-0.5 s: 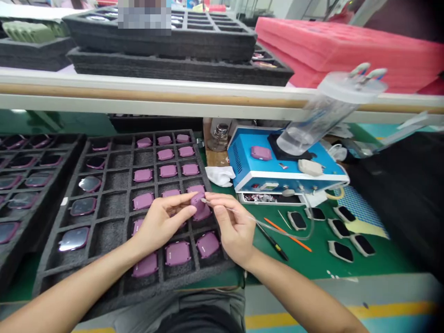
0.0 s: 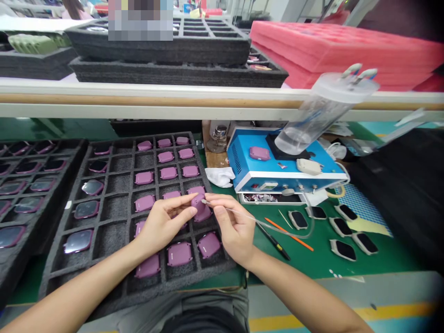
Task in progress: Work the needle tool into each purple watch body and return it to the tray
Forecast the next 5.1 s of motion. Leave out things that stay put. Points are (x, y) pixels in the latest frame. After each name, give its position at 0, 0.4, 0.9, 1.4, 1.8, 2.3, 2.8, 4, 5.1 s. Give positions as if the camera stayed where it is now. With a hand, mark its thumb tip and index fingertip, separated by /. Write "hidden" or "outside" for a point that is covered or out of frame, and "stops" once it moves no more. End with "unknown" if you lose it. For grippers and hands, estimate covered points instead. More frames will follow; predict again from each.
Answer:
purple watch body: (198, 203) (199, 202) (198, 203) (197, 203) (195, 204) (150, 165) (148, 162) stops
purple watch body: (78, 241) (78, 241) (78, 241) (78, 241) (78, 241) (78, 241) (80, 251) (199, 204) (199, 205)
needle tool with clear tube: (216, 205) (216, 207) (217, 207) (217, 206) (213, 209) (215, 216) (214, 216) (219, 206) (219, 206)
left hand: (200, 209)/(202, 195) (200, 211)/(201, 195) (200, 211)/(201, 195) (201, 212)/(201, 196) (198, 215)/(200, 198) (142, 160)/(152, 156) (78, 262)/(90, 247) (198, 210)/(203, 205) (198, 211)/(203, 205)
right hand: (218, 207)/(209, 207) (217, 208)/(209, 208) (217, 207)/(209, 207) (217, 207)/(208, 207) (216, 211)/(207, 212) (216, 218)/(209, 217) (217, 215)/(210, 215) (221, 210)/(214, 207) (221, 210)/(213, 208)

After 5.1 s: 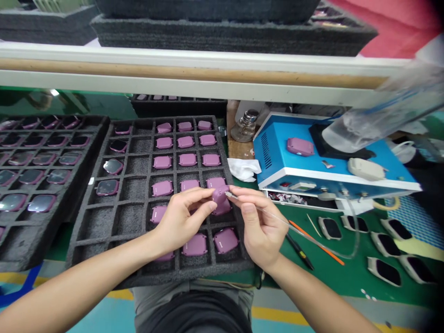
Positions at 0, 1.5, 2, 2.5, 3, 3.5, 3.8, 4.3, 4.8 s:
purple watch body: (220, 197) (221, 195) (215, 198) (172, 218) (154, 243) (96, 221) (147, 219) (133, 216) (125, 228)
needle tool with clear tube: (243, 201) (243, 199) (238, 204) (207, 212) (186, 231) (205, 196) (203, 195) (202, 199) (181, 221)
left hand: (217, 203)/(223, 197) (216, 203)/(223, 196) (213, 200)/(216, 190) (175, 224)/(180, 200) (163, 251)/(161, 233) (117, 208)/(117, 207) (159, 218)/(160, 214) (160, 219)/(162, 210) (162, 230)/(162, 220)
right hand: (244, 206)/(236, 202) (243, 201)/(234, 200) (220, 201)/(214, 197) (189, 219)/(186, 211) (171, 237)/(173, 239) (205, 200)/(205, 203) (202, 198)/(203, 205) (205, 200)/(200, 206) (173, 225)/(168, 226)

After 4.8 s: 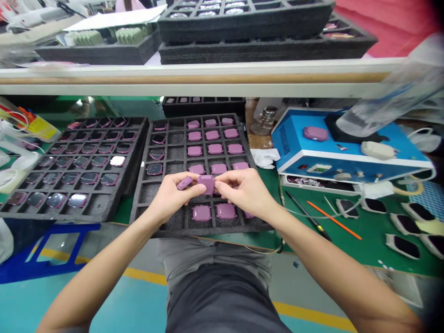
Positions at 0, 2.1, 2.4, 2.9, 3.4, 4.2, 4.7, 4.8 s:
purple watch body: (185, 183) (195, 180) stops
purple watch body: (206, 184) (219, 198) (218, 196) (222, 186) (230, 182) stops
needle tool with clear tube: (221, 184) (240, 175) (240, 175) (258, 165) (246, 175) (249, 184) stops
left hand: (209, 187)/(205, 184) (223, 190)/(222, 193) (233, 194)/(221, 194) (224, 185)/(220, 180) (236, 189)/(228, 177) stops
right hand: (216, 185)/(209, 189) (226, 201)/(229, 189) (302, 219)/(296, 227) (299, 183)/(297, 180) (257, 180)/(253, 180) (252, 184)/(247, 182) stops

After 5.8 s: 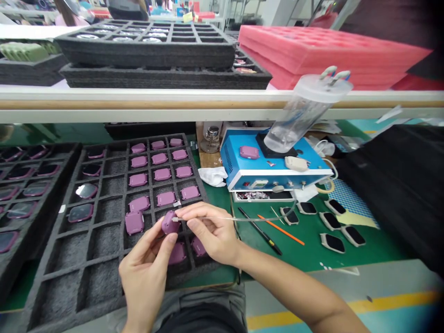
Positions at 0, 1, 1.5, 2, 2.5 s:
purple watch body: (170, 223) (159, 234) (154, 237) (153, 245) (155, 248)
orange stick: (281, 230) (278, 227) (274, 232) (235, 254) (191, 246)
left hand: (175, 231)/(164, 219) (166, 238)/(167, 223) (145, 228)/(166, 225) (146, 232)/(165, 233) (149, 234)/(168, 236)
right hand: (189, 222)/(180, 224) (277, 226)/(274, 229) (278, 235)/(278, 241) (229, 261)/(219, 257) (198, 250)/(185, 246)

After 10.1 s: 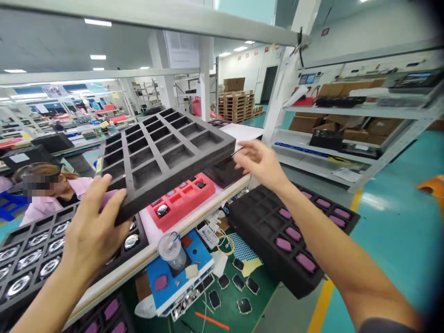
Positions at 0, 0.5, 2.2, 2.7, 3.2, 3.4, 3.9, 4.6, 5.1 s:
black foam grid tray: (163, 153) (169, 118) hidden hidden hidden hidden hidden hidden hidden
white paper sheet: (239, 132) (247, 97) hidden hidden hidden hidden hidden hidden hidden
left hand: (129, 208)/(136, 187) (158, 143)/(162, 136) outside outside outside outside outside outside outside
right hand: (229, 157)/(230, 148) (262, 100)/(255, 106) unknown

